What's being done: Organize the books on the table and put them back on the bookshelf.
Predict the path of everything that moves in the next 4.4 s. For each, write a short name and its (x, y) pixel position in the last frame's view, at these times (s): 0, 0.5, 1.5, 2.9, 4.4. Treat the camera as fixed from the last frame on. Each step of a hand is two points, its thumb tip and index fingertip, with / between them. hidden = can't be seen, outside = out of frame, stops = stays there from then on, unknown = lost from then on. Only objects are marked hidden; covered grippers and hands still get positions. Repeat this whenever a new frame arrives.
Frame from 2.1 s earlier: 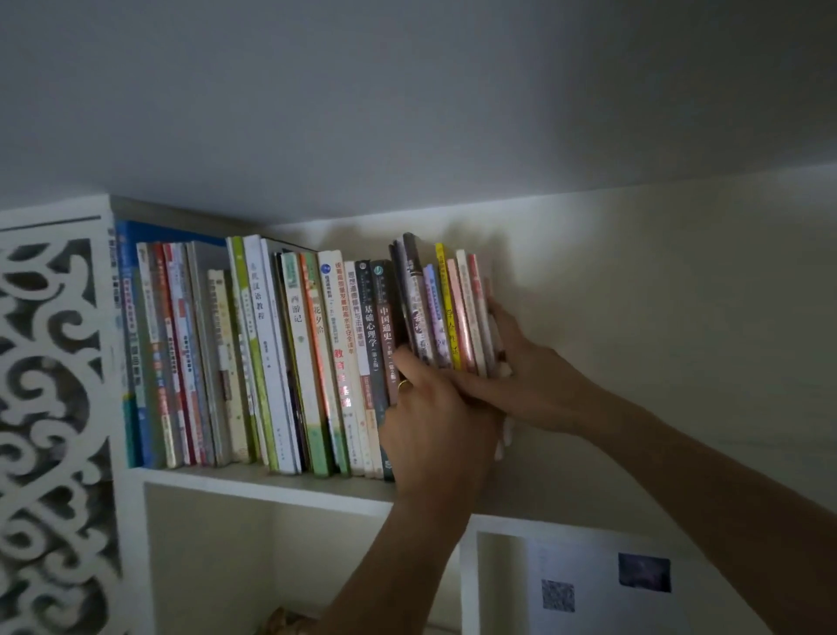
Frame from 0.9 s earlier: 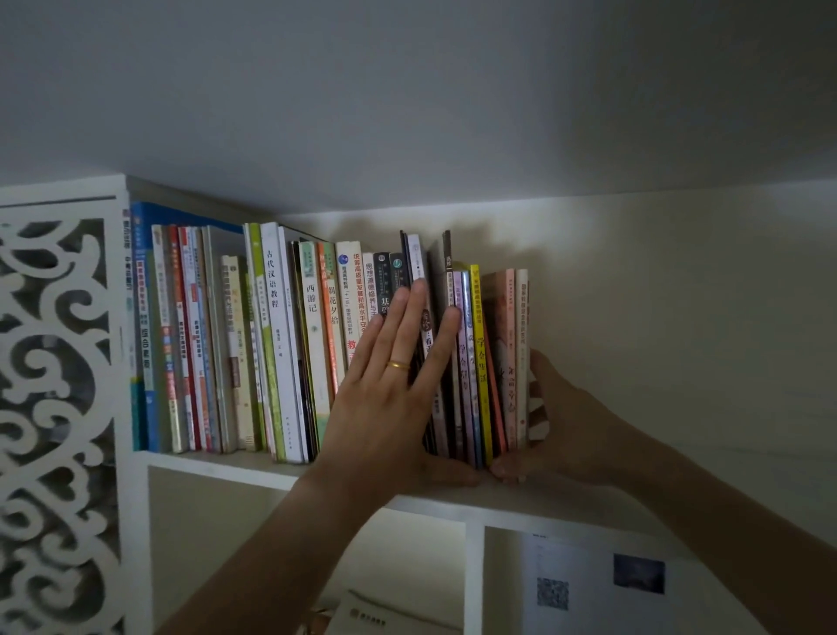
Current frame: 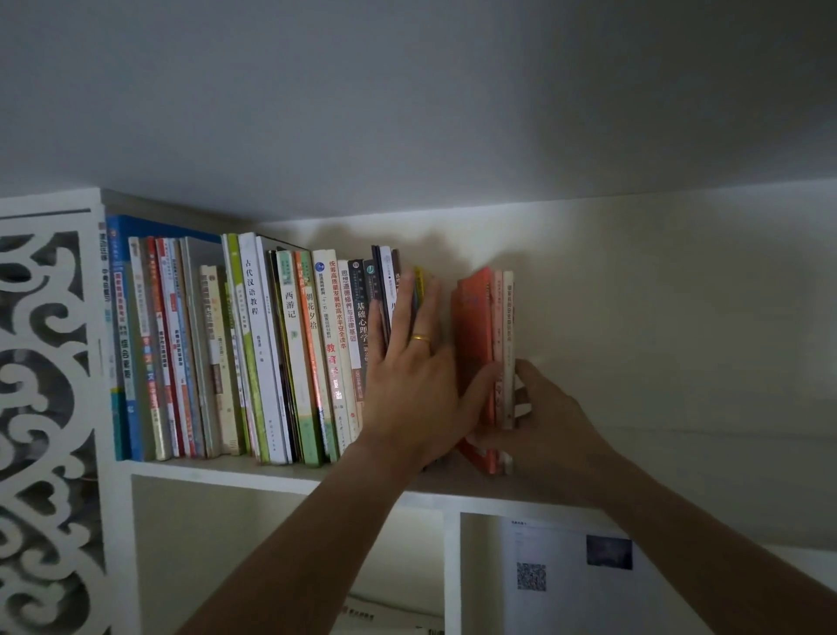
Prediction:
thin pink and red books: (480, 360) (447, 361) (437, 348) stops
pair of thin white books: (509, 360) (466, 360) (442, 345) stops
left hand: (497, 355)/(458, 339) (447, 389)/(434, 347) (425, 435)/(432, 367) (386, 391)/(390, 344) (357, 385)/(347, 323)
right hand: (469, 433)/(486, 369) (452, 464)/(470, 366) (449, 416)/(461, 367) (394, 403)/(417, 353) (379, 416)/(408, 380)

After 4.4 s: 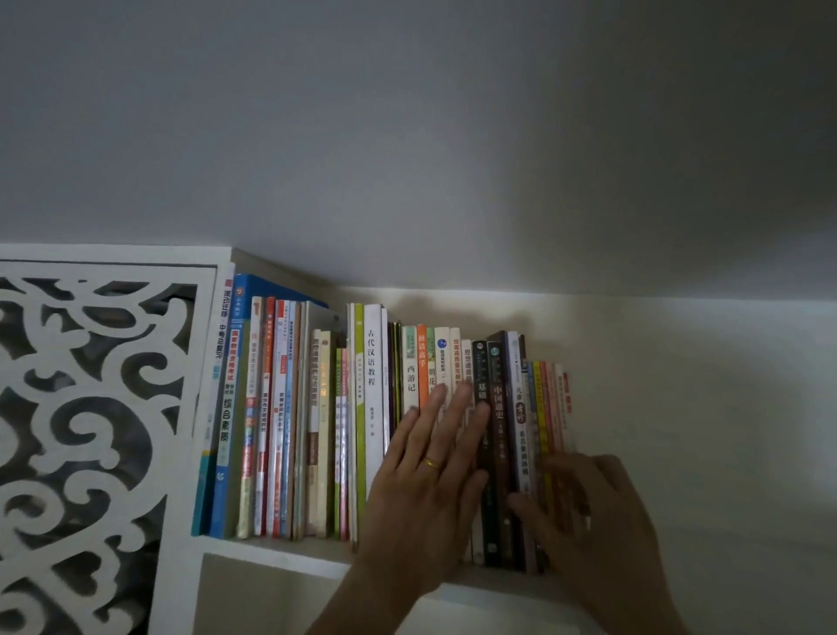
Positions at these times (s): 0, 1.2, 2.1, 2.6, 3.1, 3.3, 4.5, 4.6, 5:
white and brown books with beige cover: (521, 445) (544, 438) (569, 422) (477, 454) (293, 517) (300, 524) (363, 499) (343, 508) (319, 538)
thin pink and red books: (557, 439) (557, 439) (578, 448) (556, 434) (529, 382) (528, 391) (535, 392) (536, 394) (549, 397)
pair of thin white books: (569, 432) (569, 432) (595, 435) (572, 432) (541, 372) (542, 389) (546, 386) (548, 391) (559, 391)
thin purple and yellow books: (541, 439) (541, 439) (565, 441) (537, 434) (513, 396) (513, 374) (524, 399) (521, 403) (537, 404)
group of green, orange, white and black books: (451, 373) (451, 373) (451, 373) (451, 373) (451, 373) (451, 373) (454, 425) (454, 422) (468, 422)
left hand: (477, 470)/(471, 404) (533, 457)/(529, 420) (573, 454)/(527, 410) unknown
right hand: (505, 508)/(535, 470) (533, 509)/(552, 497) (551, 498)/(591, 479) (540, 489)/(575, 457) (412, 473)/(539, 390) (400, 472)/(516, 384) (401, 482)/(519, 372) (395, 480)/(516, 383) (414, 465)/(536, 381)

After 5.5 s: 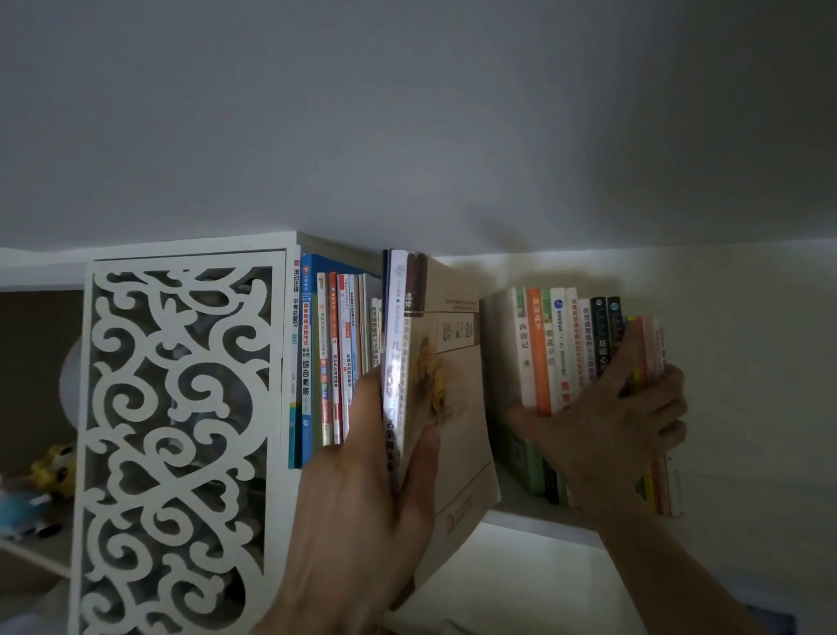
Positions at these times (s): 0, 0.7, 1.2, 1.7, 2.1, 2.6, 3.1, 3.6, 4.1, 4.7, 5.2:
white and brown books with beige cover: (432, 406) (486, 357) (469, 392) (463, 385) stops
thin pink and red books: (647, 354) (670, 358) (613, 361) (600, 379) (592, 372) (592, 372) (597, 396) (596, 396) (605, 412) stops
pair of thin white books: (659, 351) (681, 355) (621, 351) (615, 369) (606, 367) (606, 367) (609, 388) (596, 388) (575, 400) stops
thin purple and yellow books: (634, 373) (655, 369) (601, 372) (590, 380) (578, 375) (578, 375) (583, 400) (580, 403) (590, 410) stops
group of green, orange, white and black books: (565, 380) (584, 383) (534, 386) (525, 393) (515, 393) (515, 393) (515, 398) (517, 396) (519, 377) stops
left hand: (438, 432)/(402, 363) (494, 389)/(453, 331) (492, 420)/(463, 347) (470, 337)/(442, 278) (469, 337)/(452, 282) (470, 338)/(458, 277) (483, 371)/(451, 305) (455, 433)/(438, 358) (398, 353)/(384, 306) (405, 349)/(394, 301) (415, 360)/(387, 311)
right hand: (513, 402)/(636, 333) (527, 408)/(656, 333) (487, 398)/(600, 339) (499, 435)/(633, 377) (486, 424)/(630, 385) (491, 434)/(627, 389) (520, 476)/(624, 395) (516, 480)/(596, 387) (464, 425)/(603, 341) (417, 413)/(526, 330) (424, 415)/(531, 332)

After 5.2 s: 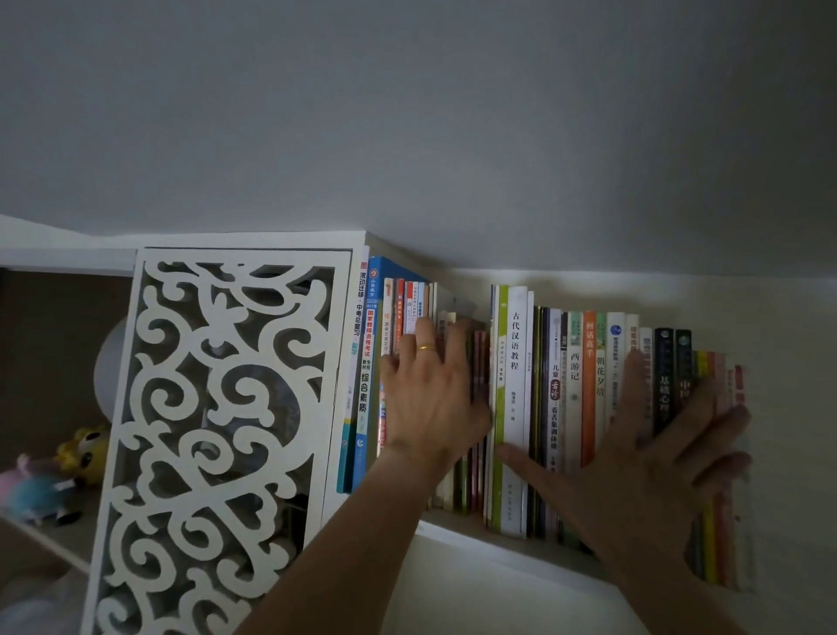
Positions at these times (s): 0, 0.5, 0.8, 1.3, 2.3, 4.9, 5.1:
pair of thin white books: (739, 491) (739, 491) (739, 491) (739, 491) (739, 491) outside outside
bunch of storybooks with orange cover: (476, 426) (475, 421) (477, 425) (481, 421) (478, 426) outside outside
pair of cream textbooks: (449, 412) (448, 419) (448, 419) (445, 410) (446, 417) (592, 471) (640, 477)
left hand: (488, 384)/(460, 327) (490, 386)/(439, 287) (487, 378)/(443, 309) (487, 376)/(432, 309) (480, 383)/(435, 322) (757, 540)/(693, 494) (795, 546)/(744, 495)
right hand: (506, 452)/(636, 365) (506, 455)/(634, 364) (510, 455)/(635, 366) (512, 454)/(634, 368) (487, 449)/(628, 369) outside outside

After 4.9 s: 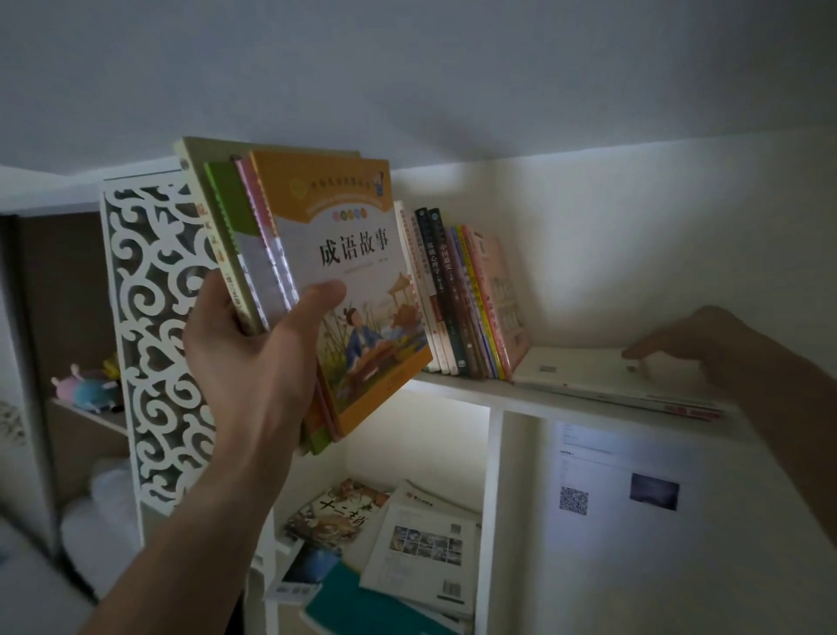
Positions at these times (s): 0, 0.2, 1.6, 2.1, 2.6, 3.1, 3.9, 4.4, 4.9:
pair of thin white books: (612, 380) (624, 359) hidden (487, 258) stops
bunch of storybooks with orange cover: (333, 295) (349, 292) (531, 223) (567, 289) (558, 302) (562, 305) (591, 287) (516, 290) (517, 291)
pair of cream textbooks: (225, 249) (235, 246) (445, 181) (538, 275) (529, 302) (522, 299) (492, 298) (372, 282) (372, 249)
left hand: (334, 285)/(292, 261) (350, 285)/(306, 256) (529, 223)/(491, 204) (592, 291)/(541, 268) (553, 296)/(538, 286) (542, 301)/(537, 302) (504, 313)/(471, 296) (377, 313)/(346, 304) (372, 282)/(340, 274)
right hand: (622, 372)/(669, 372) (654, 334)/(656, 340) (648, 231)/(637, 246) (536, 381)/(563, 318) (533, 351)/(556, 303) (555, 326)/(552, 317) (562, 344)/(594, 307) (469, 334)/(530, 286) (478, 339)/(535, 254)

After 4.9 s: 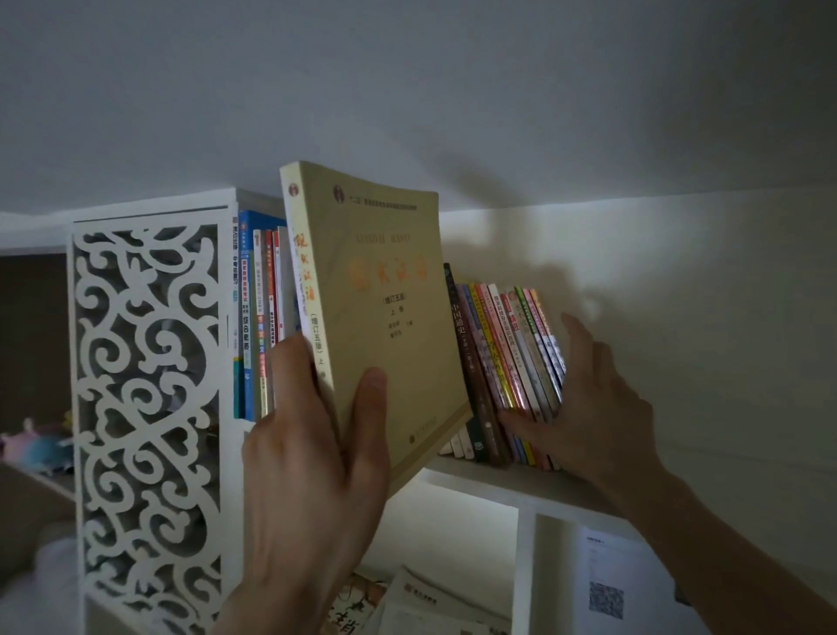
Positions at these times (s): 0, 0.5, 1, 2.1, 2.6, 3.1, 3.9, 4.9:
thin pink and red books: (506, 360) (615, 330) (667, 346) (539, 377) (539, 377) (490, 342) (483, 362) (483, 362)
pair of thin white books: (523, 360) (635, 330) (688, 332) (555, 378) (555, 378) (502, 346) (494, 364) (494, 364)
thin purple and yellow books: (489, 363) (575, 336) (616, 354) (523, 379) (523, 379) (478, 349) (471, 361) (471, 361)
group of green, orange, white and black books: (471, 367) (471, 367) (471, 367) (471, 367) (471, 367) (390, 319) (381, 304) (381, 304)
bunch of storybooks with orange cover: (545, 360) (655, 324) (715, 325) (571, 368) (582, 376) (524, 349) (513, 366) (515, 364)
pair of cream textbooks: (379, 321) (463, 316) (501, 338) (488, 337) (488, 337) (452, 340) (443, 350) (443, 350)
left hand: (382, 370)/(340, 359) (468, 350)/(436, 330) (531, 369)/(506, 356) (528, 446)/(516, 349) (534, 451)/(546, 356) (452, 433)/(487, 382) (473, 401)/(470, 325) (441, 350)/(423, 287)
right hand: (500, 417)/(564, 317) (559, 355)/(665, 308) (595, 362)/(727, 311) (528, 352)/(562, 323) (529, 474)/(559, 361) (465, 456)/(516, 353) (474, 331)/(496, 280) (446, 379)/(540, 285)

